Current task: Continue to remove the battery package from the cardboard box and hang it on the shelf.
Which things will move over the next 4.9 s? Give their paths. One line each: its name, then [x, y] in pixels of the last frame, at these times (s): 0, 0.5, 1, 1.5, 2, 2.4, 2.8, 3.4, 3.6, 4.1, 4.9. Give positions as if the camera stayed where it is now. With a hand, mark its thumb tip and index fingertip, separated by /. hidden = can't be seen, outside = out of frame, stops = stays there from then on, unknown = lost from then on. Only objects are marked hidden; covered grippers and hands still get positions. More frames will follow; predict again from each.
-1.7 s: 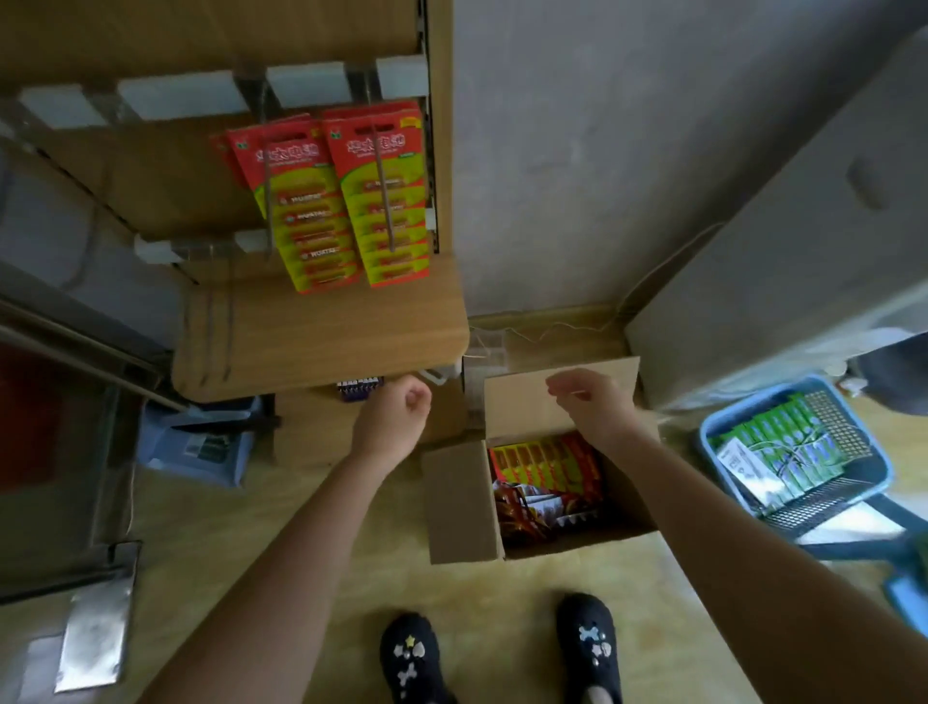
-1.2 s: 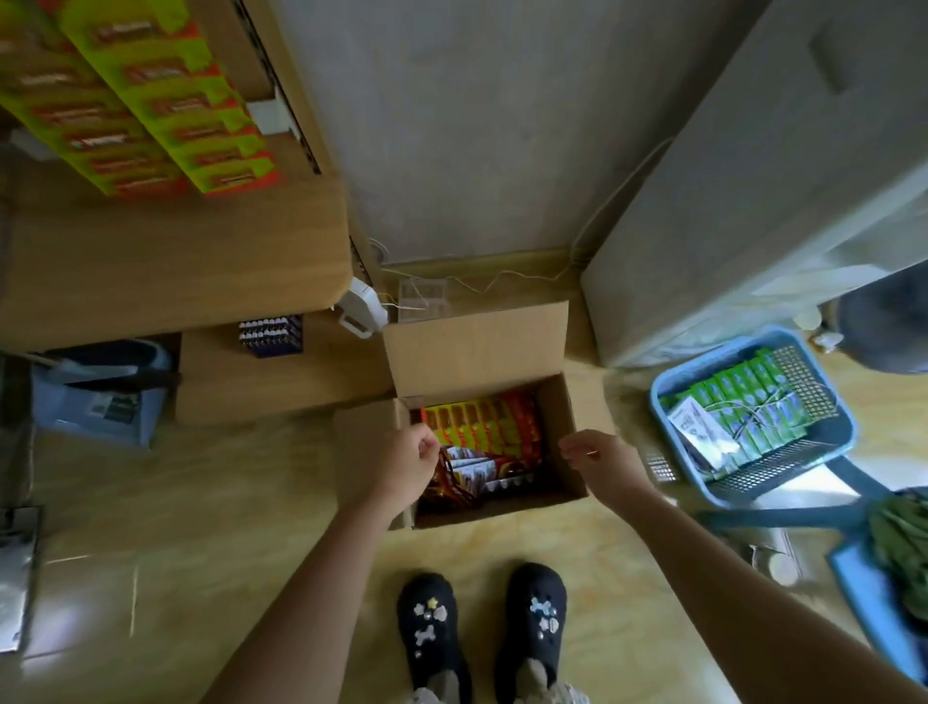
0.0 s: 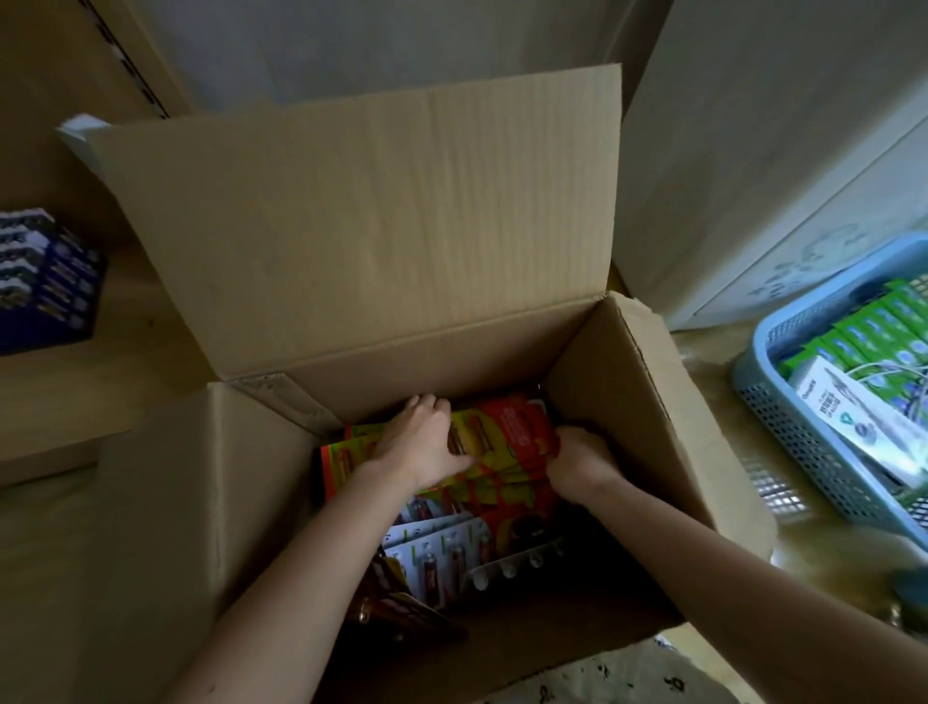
red and yellow six-battery pack: [461, 443] [459, 453] [431, 408] hidden hidden hidden hidden hidden hidden hidden hidden
red and yellow six-battery pack: hidden [525, 402] [525, 409] [338, 111] hidden hidden hidden outside hidden outside outside
left hand: [479, 453]/[446, 407] [473, 475]/[432, 448] [434, 404]/[372, 426] unknown
right hand: [550, 453]/[543, 453] [540, 417]/[528, 434] [554, 369]/[559, 360] unknown

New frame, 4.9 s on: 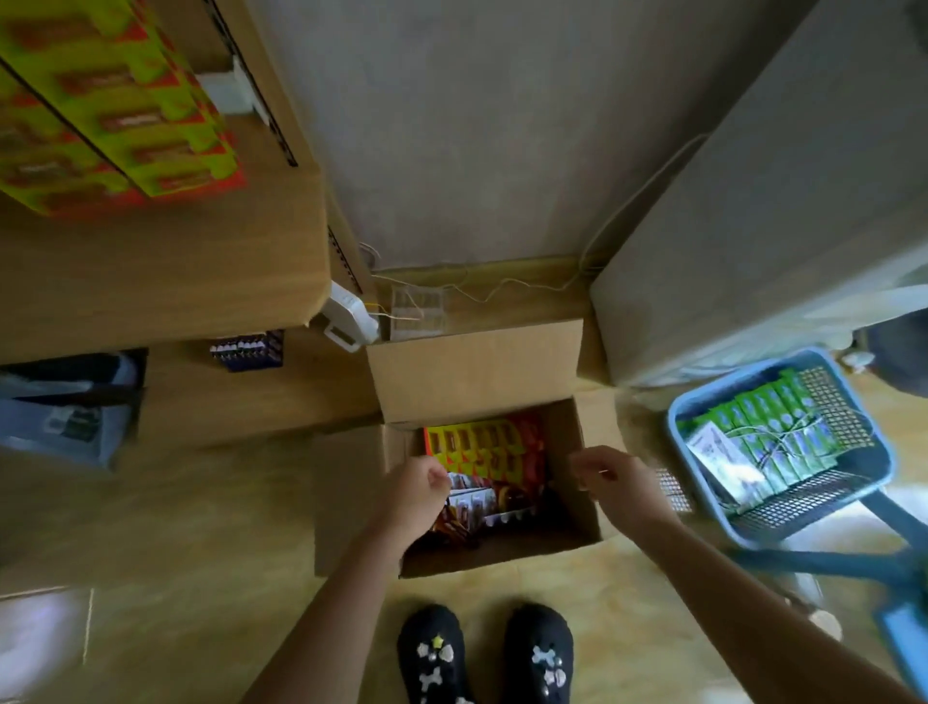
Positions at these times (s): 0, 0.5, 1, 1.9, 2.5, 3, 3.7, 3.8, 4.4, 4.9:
red and yellow six-battery pack: hidden [492, 468] [492, 468] [499, 455] [492, 454] [473, 435] outside outside outside outside
red and yellow six-battery pack: [478, 443] [478, 443] [495, 435] [503, 480] [498, 481] [518, 453] [172, 377] [122, 351] [168, 291] [181, 187]
left hand: [447, 473]/[452, 480] [476, 439]/[474, 423] [481, 431]/[476, 425] [476, 454]/[482, 427] [490, 453]/[491, 445] [471, 443]/[465, 437] outside outside outside outside
right hand: [594, 473]/[572, 461] [520, 460]/[525, 456] [511, 431]/[522, 428] [533, 483]/[532, 481] [534, 481]/[534, 479] [545, 456]/[541, 470] outside outside outside outside/[38, 70]

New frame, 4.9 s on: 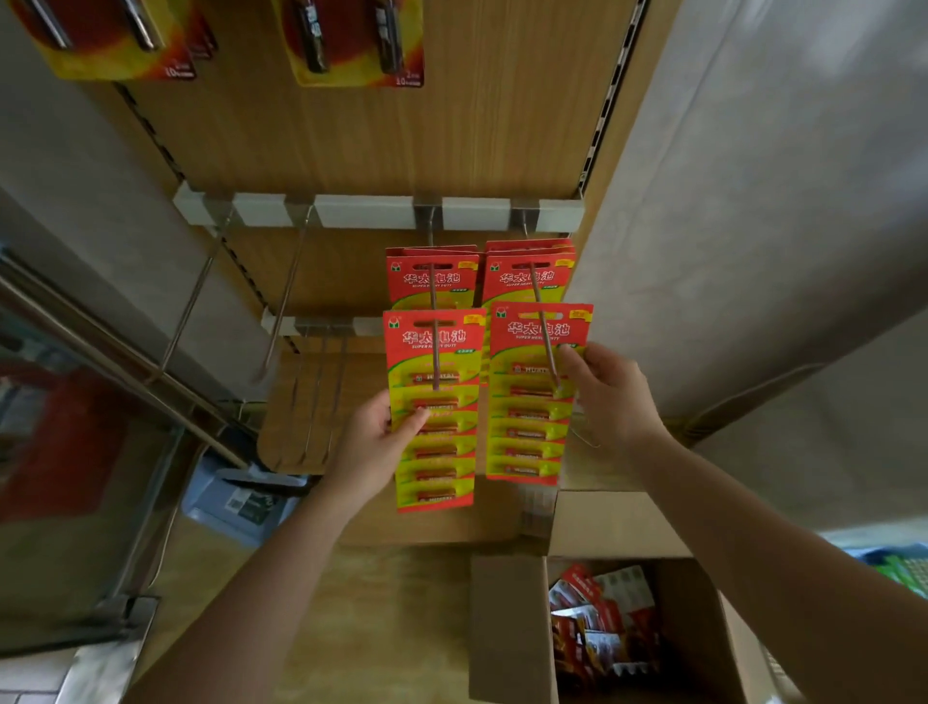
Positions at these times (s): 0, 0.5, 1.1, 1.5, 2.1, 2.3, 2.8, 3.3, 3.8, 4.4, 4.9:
red and yellow six-battery pack: [434, 409] [427, 330] stops
red and yellow six-battery pack: [532, 392] [515, 348] stops
dark red Nanfu two-battery pack: hidden hidden hidden hidden [576, 644] [604, 605] [587, 628] outside hidden outside outside
dark red Nanfu two-battery pack: hidden hidden hidden hidden [595, 652] [636, 628] [670, 596] [371, 382] outside outside outside
left hand: [429, 409]/[437, 394] [410, 359]/[396, 343] [621, 569]/[625, 573] [596, 626]/[605, 628] [576, 615]/[576, 620] [603, 592]/[600, 589] [541, 592]/[553, 610] outside outside outside outside
right hand: [564, 342]/[550, 361] [570, 339]/[572, 322] [782, 577]/[759, 565] [690, 650]/[676, 653] [608, 654]/[612, 648] [663, 630]/[661, 627] [718, 587]/[698, 574] [423, 181]/[410, 190] outside outside outside

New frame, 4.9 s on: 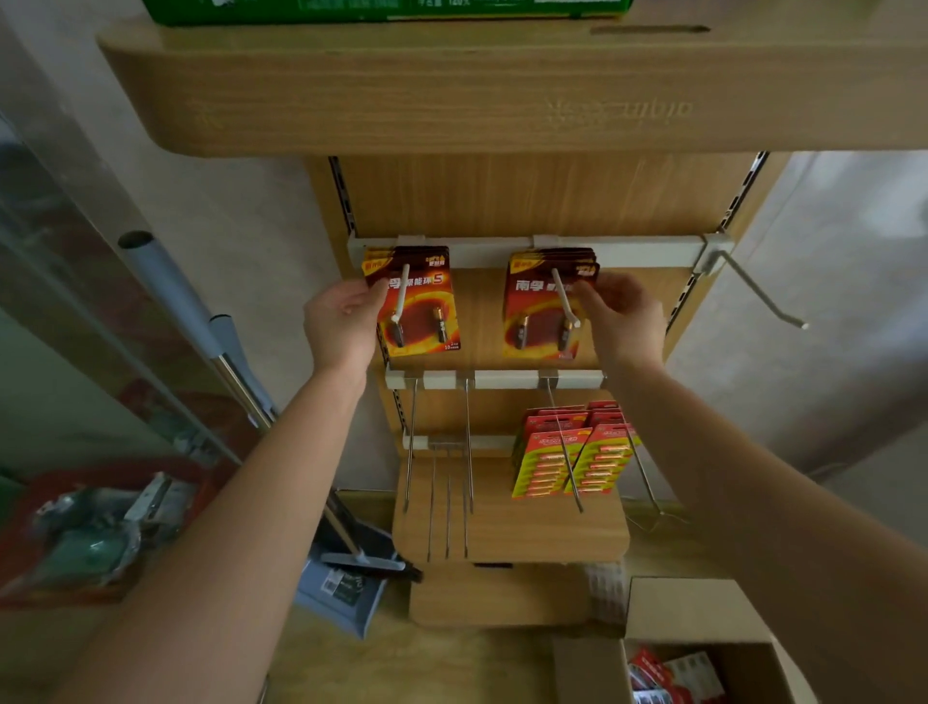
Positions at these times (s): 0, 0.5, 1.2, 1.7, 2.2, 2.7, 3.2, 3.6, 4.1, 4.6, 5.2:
dark red Nanfu two-battery pack: [545, 309] [544, 291] stops
dark red Nanfu two-battery pack: hidden hidden outside outside outside [740, 681] [782, 695] [815, 697] [705, 585] [570, 367] [549, 309]
red and white four-battery pack: hidden hidden hidden hidden outside outside [701, 701] outside [585, 673] [440, 543] [406, 578]
left hand: [383, 279]/[376, 281] [544, 461]/[549, 460] [709, 703]/outside [650, 684]/[652, 684] [646, 693]/[651, 692] outside outside outside [589, 703]/[568, 659] [457, 566]/[440, 536] [420, 596]/[410, 567]
right hand: [581, 274]/[589, 273] [686, 464]/[668, 449] outside/[786, 703] outside outside/[716, 695] [750, 686]/[745, 673] [800, 694]/[791, 683] [848, 694]/[841, 688] [777, 570]/[744, 542] [592, 317]/[589, 315] [579, 298]/[598, 273]

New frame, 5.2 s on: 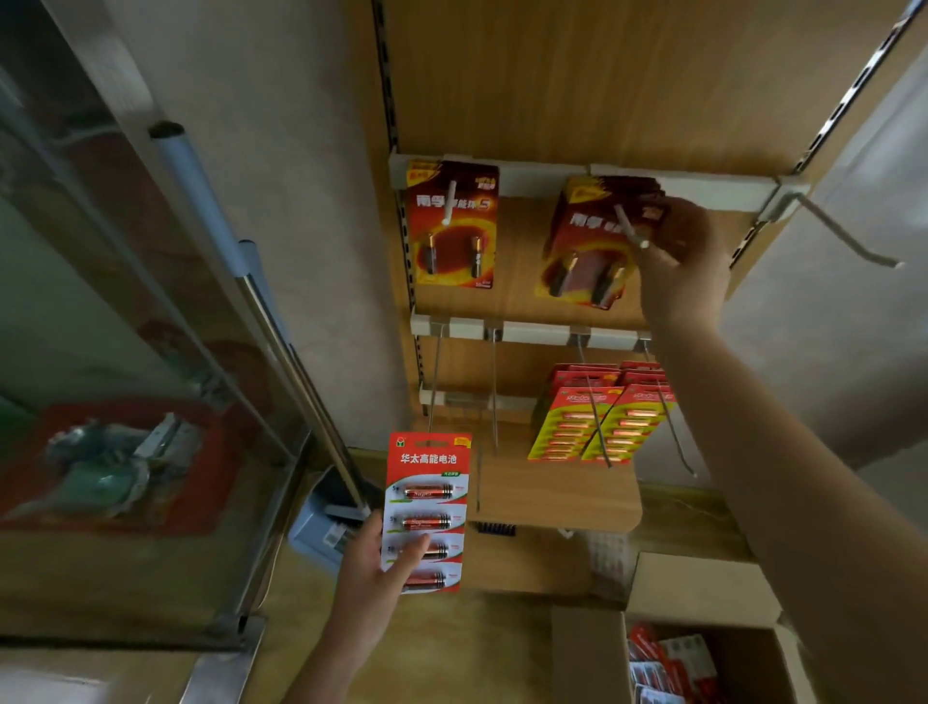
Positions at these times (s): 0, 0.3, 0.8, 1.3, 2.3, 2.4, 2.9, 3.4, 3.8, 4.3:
red and white four-battery pack: [426, 511] [413, 528] [428, 498] [436, 402] [430, 385] stops
dark red Nanfu two-battery pack: outside outside outside outside outside outside outside outside outside [842, 674]
red and white four-battery pack: outside outside outside outside outside outside outside [656, 682] [680, 691] [758, 657]
left hand: [440, 529]/[428, 505] [422, 551]/[413, 520] [423, 517]/[423, 492] [438, 413]/[434, 408] outside outside [669, 688]/[669, 688] outside [677, 701]/[681, 703] [775, 683]/[757, 656]
right hand: [637, 229]/[658, 205] [561, 451]/[561, 417] [459, 519]/[452, 500] [449, 443]/[450, 408] outside outside outside/[706, 692] outside outside/[759, 700] [872, 660]/[848, 631]

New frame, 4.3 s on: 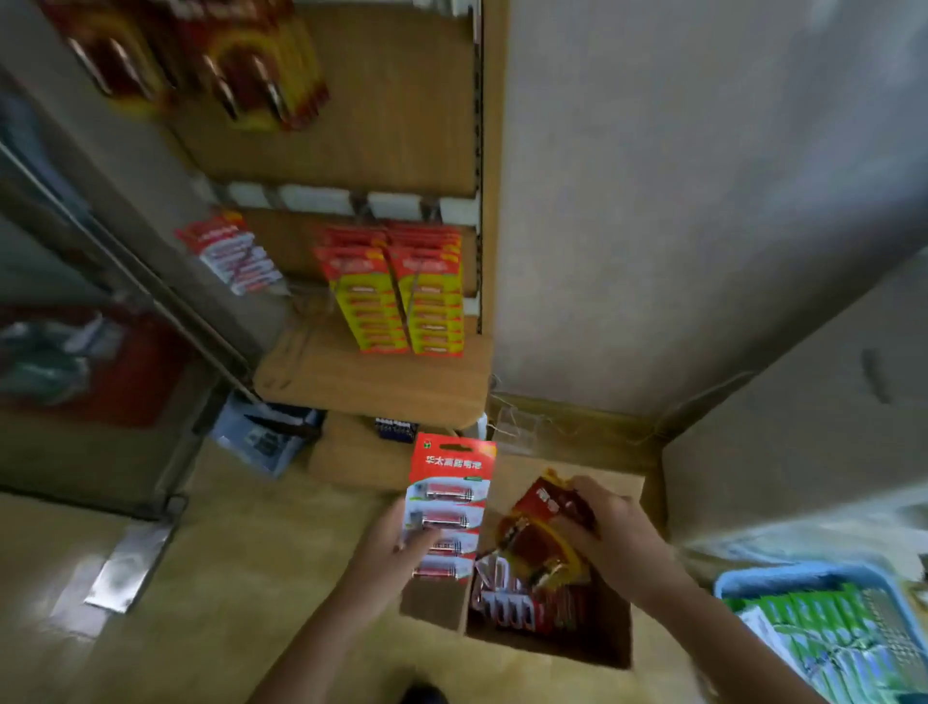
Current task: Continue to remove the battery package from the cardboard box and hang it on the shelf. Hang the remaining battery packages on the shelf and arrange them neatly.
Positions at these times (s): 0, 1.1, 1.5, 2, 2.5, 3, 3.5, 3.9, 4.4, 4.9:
dark red Nanfu two-battery pack: [545, 531] [221, 95] [263, 56] [275, 41] [275, 41] [275, 41] [275, 41] [275, 41] hidden hidden
red and white four-battery pack: [445, 505] [105, 306] [135, 328] [175, 350] [196, 354] [233, 309] [281, 246] [272, 257] hidden hidden
left hand: [446, 526]/[449, 506] [92, 313]/[144, 298] [99, 342]/[181, 325] [147, 359]/[210, 348] [192, 365]/[230, 352] [220, 309]/[237, 301] [264, 256]/[274, 267] [293, 407]/[300, 392] [471, 557]/[475, 562] [517, 560]/[517, 563]
right hand: [548, 511]/[550, 488] outside outside [161, 306]/[187, 283] [214, 332]/[207, 328] [253, 287]/[258, 285] [292, 257]/[305, 243] [325, 449]/[324, 430] [543, 590]/[528, 576] [559, 606]/[555, 598]

